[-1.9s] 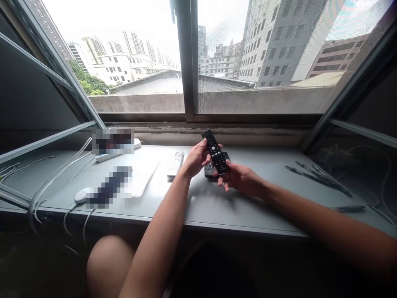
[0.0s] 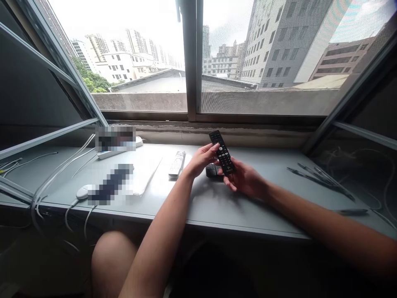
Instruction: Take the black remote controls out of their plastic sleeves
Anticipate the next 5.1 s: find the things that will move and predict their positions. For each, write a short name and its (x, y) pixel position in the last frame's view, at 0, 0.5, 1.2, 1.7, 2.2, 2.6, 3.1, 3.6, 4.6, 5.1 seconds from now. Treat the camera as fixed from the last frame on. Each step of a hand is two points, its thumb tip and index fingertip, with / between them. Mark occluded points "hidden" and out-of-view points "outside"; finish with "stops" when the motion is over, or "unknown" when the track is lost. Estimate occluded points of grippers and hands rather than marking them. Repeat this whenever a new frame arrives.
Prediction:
black remote control: (222, 152) (225, 152) (223, 152) (222, 152) (234, 184) (225, 152) (222, 154) (224, 154) (224, 154) (232, 152)
left hand: (220, 145)/(224, 149) (220, 145)/(223, 144) (218, 144)/(220, 144) (216, 145)/(219, 143) (207, 137)/(221, 142) (211, 138)/(224, 146) (217, 146)/(220, 144) (223, 150)/(227, 150) (221, 149)/(226, 143) (223, 150)/(230, 150)
right hand: (229, 159)/(218, 164) (231, 159)/(226, 162) (233, 156)/(225, 164) (225, 172)/(217, 166) (223, 185)/(216, 177) (221, 173)/(215, 172) (227, 164)/(215, 169) (232, 163)/(225, 172) (231, 162)/(221, 166) (227, 171)/(221, 169)

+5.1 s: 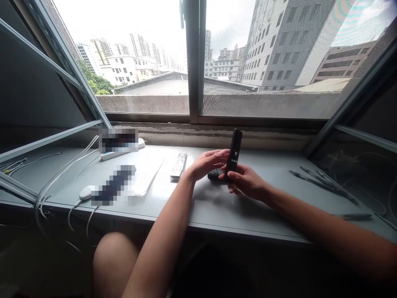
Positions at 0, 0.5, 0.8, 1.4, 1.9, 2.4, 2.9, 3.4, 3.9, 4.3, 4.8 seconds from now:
black remote control: (234, 155) (235, 171) (232, 162) (203, 152) (198, 162) (202, 166) stops
left hand: (225, 152)/(232, 153) (220, 148)/(229, 149) (221, 146)/(233, 154) (206, 145)/(203, 138) (200, 157)/(193, 146) (201, 159)/(200, 153) (199, 154)/(196, 151) (196, 156)/(189, 158) (193, 158)/(186, 156) (191, 159)/(183, 158) (184, 161)/(186, 159)
right hand: (229, 174)/(223, 171) (223, 177)/(219, 170) (223, 176)/(219, 171) (222, 176)/(216, 177) (222, 177)/(217, 179) (221, 179)/(217, 182) stops

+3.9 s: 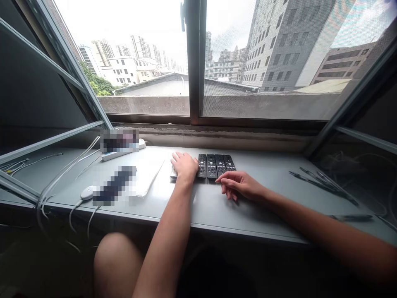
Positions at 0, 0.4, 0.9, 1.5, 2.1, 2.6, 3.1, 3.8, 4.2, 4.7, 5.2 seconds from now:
black remote control: (175, 171) (175, 170) (174, 170) (209, 166) (220, 164) (216, 162) (219, 161) (218, 164) (219, 167) (219, 170) (219, 171)
clear plastic sleeve: (174, 171) (174, 171) (174, 171) (208, 167) (220, 164) (215, 164) (219, 163) (218, 166) (219, 168) (217, 168) (216, 165)
left hand: (194, 158)/(186, 157) (191, 160)/(184, 159) (184, 162)/(186, 160) (195, 145)/(196, 144) (222, 172)/(223, 163) (217, 140)/(222, 148) (220, 144)/(213, 145) (210, 140)/(220, 146) (211, 143)/(216, 146) (214, 144)/(220, 147) (212, 142)/(220, 147)
right hand: (221, 181)/(217, 184) (221, 181)/(217, 184) (221, 182)/(217, 185) (221, 181)/(218, 185) (222, 181)/(217, 184) (234, 164)/(231, 158) (227, 168)/(220, 166) (224, 173)/(217, 172) (221, 180)/(221, 181) (222, 180)/(223, 187) (222, 180)/(224, 185)

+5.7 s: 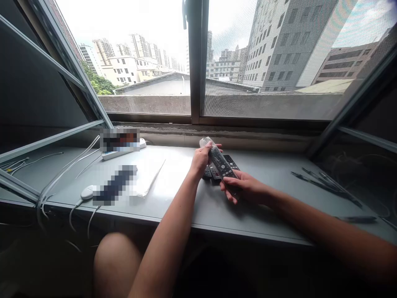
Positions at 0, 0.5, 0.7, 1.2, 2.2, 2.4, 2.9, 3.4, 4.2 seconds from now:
black remote control: (226, 172) (229, 176) (231, 176) (232, 176) (236, 177) (243, 169) (238, 176) (231, 189) (231, 198)
clear plastic sleeve: (219, 162) (219, 161) (220, 160) (218, 155) (194, 143) (196, 147) (218, 156) (207, 160) (209, 165)
left hand: (213, 140)/(221, 147) (218, 142)/(226, 150) (222, 146)/(229, 154) (222, 145)/(228, 154) (192, 139)/(200, 135) (193, 142)/(201, 137) (219, 149)/(229, 152) (205, 142)/(211, 141) (201, 141)/(206, 142)
right hand: (224, 179)/(225, 184) (224, 178)/(225, 185) (225, 176)/(225, 185) (224, 176)/(224, 185) (228, 170)/(222, 172) (233, 163)/(226, 164) (229, 171)/(219, 166) (224, 192)/(212, 187) (225, 203)/(210, 198)

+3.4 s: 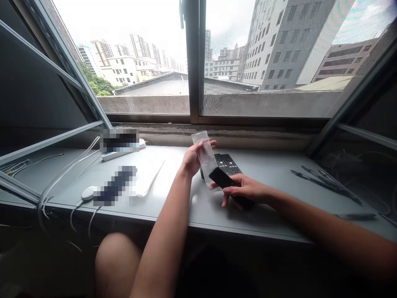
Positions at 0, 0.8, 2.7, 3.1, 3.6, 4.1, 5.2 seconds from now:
black remote control: (231, 188) (230, 197) (232, 190) (231, 190) (234, 177) (237, 165) (232, 170)
clear plastic sleeve: (206, 159) (208, 165) (149, 176) stops
left hand: (204, 142)/(210, 140) (200, 141)/(206, 141) (164, 168)/(154, 158) (160, 170)/(152, 159) (226, 158)/(227, 161) (212, 140)/(220, 146) (200, 143)/(207, 151)
right hand: (223, 191)/(211, 186) (225, 202)/(210, 197) (223, 192)/(211, 188) (223, 193)/(212, 190) (227, 168)/(221, 173) (238, 157)/(226, 163) (233, 161)/(227, 164)

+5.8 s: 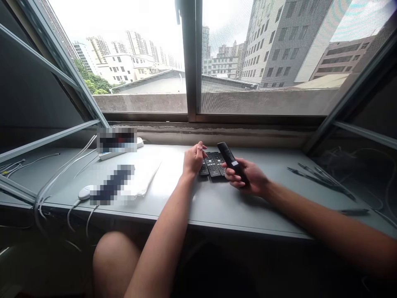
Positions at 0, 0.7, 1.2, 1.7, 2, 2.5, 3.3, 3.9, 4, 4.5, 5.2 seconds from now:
left hand: (201, 142)/(207, 151) (202, 143)/(208, 151) (202, 143)/(208, 151) (201, 144)/(207, 151) (201, 143)/(207, 151) (201, 143)/(207, 152) (200, 149)/(206, 148) (201, 156)/(209, 157) stops
right hand: (231, 159)/(225, 162) (230, 159)/(223, 164) (230, 161)/(222, 163) (231, 158)/(222, 163) (230, 160)/(226, 162) (229, 159)/(221, 161) (230, 159)/(222, 161) (229, 160)/(220, 164) (229, 160)/(220, 164) (228, 160)/(221, 166) (227, 168)/(223, 161)

